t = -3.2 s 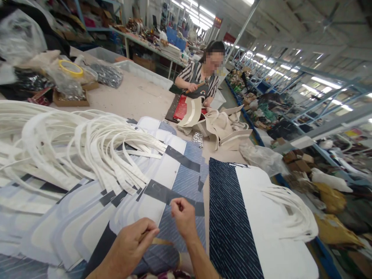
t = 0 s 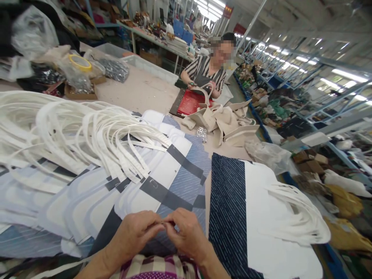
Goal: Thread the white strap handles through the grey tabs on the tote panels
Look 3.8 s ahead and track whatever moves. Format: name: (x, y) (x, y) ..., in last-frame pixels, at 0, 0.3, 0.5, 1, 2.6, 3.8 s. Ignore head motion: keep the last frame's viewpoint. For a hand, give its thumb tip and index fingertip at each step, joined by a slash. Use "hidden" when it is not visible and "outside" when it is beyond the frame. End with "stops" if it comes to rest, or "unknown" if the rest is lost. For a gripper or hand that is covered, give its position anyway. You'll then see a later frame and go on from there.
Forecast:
tan tape backing strip: (172, 231) (168, 229) (160, 216) (155, 215) (186, 236) (164, 241)
navy and white tote panel with handle: (173, 182) (173, 182) (173, 182) (173, 182) (251, 216) (233, 209)
left hand: (162, 224)/(158, 227) (153, 212)/(150, 223) (142, 205)/(139, 214) (138, 203)/(136, 210) (174, 239)/(158, 241) (151, 221)/(149, 231)
right hand: (168, 224)/(163, 226) (168, 197)/(165, 199) (177, 176)/(176, 178) (175, 171)/(179, 170) (304, 240)/(302, 245) (169, 197)/(167, 201)

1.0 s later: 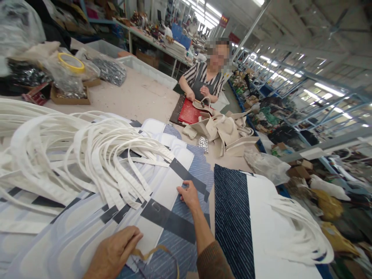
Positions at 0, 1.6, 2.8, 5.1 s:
tan tape backing strip: (162, 248) (200, 277) outside hidden
navy and white tote panel with handle: (176, 201) (258, 235) (254, 245) hidden
navy and white tote panel with handle: hidden (177, 202) (177, 202) (270, 243)
left hand: (141, 234)/(138, 242) outside (162, 267)/(159, 277) unknown
right hand: (179, 187)/(182, 185) (314, 264)/(312, 269) (177, 224)/(174, 229) (286, 222)/(281, 216)

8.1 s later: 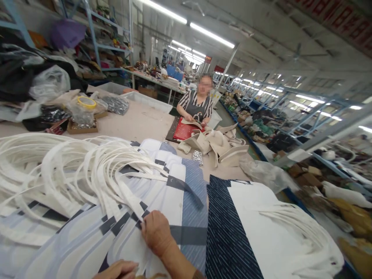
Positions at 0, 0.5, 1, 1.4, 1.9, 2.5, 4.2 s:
tan tape backing strip: hidden hidden (203, 278) outside outside hidden outside
navy and white tote panel with handle: (181, 213) (228, 223) (265, 257) (253, 245) (253, 245) (253, 245) hidden
navy and white tote panel with handle: hidden (174, 215) (174, 215) (174, 215) (174, 215) (174, 215) (258, 254)
right hand: (144, 224)/(146, 223) (273, 205)/(265, 206) (291, 254)/(286, 243) outside (154, 246)/(151, 250) (174, 206)/(174, 208) (308, 249)/(310, 253)

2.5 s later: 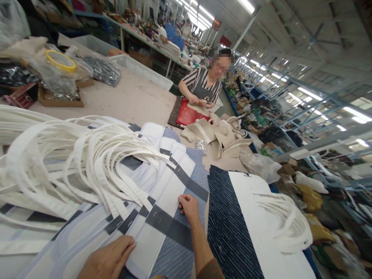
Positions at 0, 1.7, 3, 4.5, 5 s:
tan tape backing strip: hidden outside (166, 269) (161, 267) (177, 274)
navy and white tote panel with handle: (177, 208) (251, 238) (242, 229) stops
navy and white tote panel with handle: hidden (176, 204) (176, 204) (178, 204) (221, 238)
left hand: (134, 248)/(134, 249) outside (153, 253)/(153, 252) (145, 266)/(150, 262) unknown
right hand: (179, 197)/(178, 198) (299, 240)/(298, 241) (182, 200)/(180, 202) (144, 203)/(144, 193) (222, 195)/(215, 193)

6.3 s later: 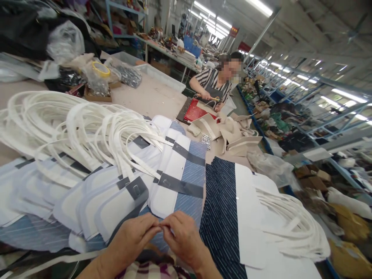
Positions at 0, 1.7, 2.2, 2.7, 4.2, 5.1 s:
tan tape backing strip: hidden (135, 224) (149, 232) (167, 243) (135, 220) (136, 220)
navy and white tote panel with handle: (182, 177) (184, 175) (210, 188) (246, 228) (238, 212) (238, 212)
left hand: (160, 225)/(155, 234) (136, 203)/(131, 212) unknown
right hand: (165, 227)/(161, 231) (151, 178)/(153, 173) (241, 177)/(237, 178) (284, 232)/(289, 228) (177, 160)/(178, 162) (156, 171)/(158, 166)

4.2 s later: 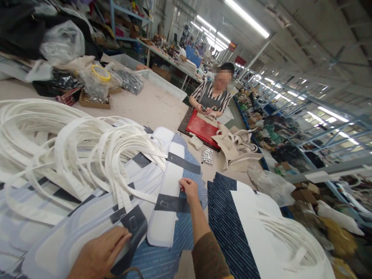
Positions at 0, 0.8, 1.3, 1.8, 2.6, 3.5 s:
tan tape backing strip: (133, 270) (133, 269) outside outside hidden (127, 263)
navy and white tote panel with handle: (179, 190) (181, 193) (196, 194) (248, 247) (242, 244) (242, 244)
right hand: (180, 180)/(180, 181) (158, 195)/(160, 188) (214, 195)/(207, 192) (318, 272)/(314, 272) outside (164, 208)/(164, 209)

